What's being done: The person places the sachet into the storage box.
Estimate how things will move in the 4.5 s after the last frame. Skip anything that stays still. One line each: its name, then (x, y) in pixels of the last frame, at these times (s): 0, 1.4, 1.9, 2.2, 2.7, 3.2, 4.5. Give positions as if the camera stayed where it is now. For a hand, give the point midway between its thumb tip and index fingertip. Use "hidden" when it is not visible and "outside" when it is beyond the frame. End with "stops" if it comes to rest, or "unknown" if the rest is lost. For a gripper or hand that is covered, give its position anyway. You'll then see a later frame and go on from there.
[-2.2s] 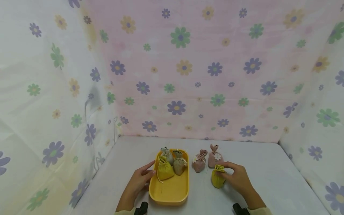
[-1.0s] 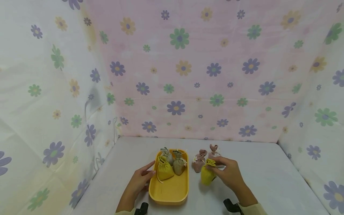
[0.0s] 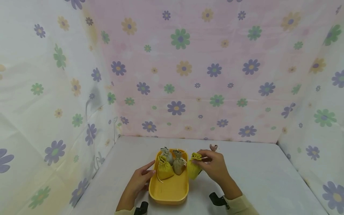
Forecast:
yellow drawstring sachet: (194, 168) (180, 172) (178, 178) stops
right hand: (190, 158) (173, 165) (172, 168) (171, 169) (173, 169) (179, 161) (196, 148)

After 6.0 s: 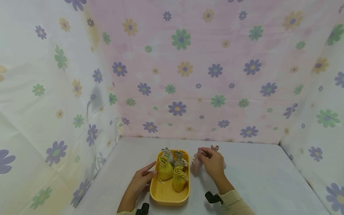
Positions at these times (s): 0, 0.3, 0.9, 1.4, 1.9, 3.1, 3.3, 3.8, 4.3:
pink sachet with white flower: (197, 163) (193, 160) (176, 164) (167, 182) (163, 189) stops
pink sachet with white flower: (221, 160) (221, 160) (221, 160) (221, 160) (221, 160) (221, 160) (213, 161) (205, 156) (187, 176)
right hand: (195, 151) (190, 147) (170, 152) (158, 172) (155, 181) (210, 148) (210, 148) (207, 146) (187, 163)

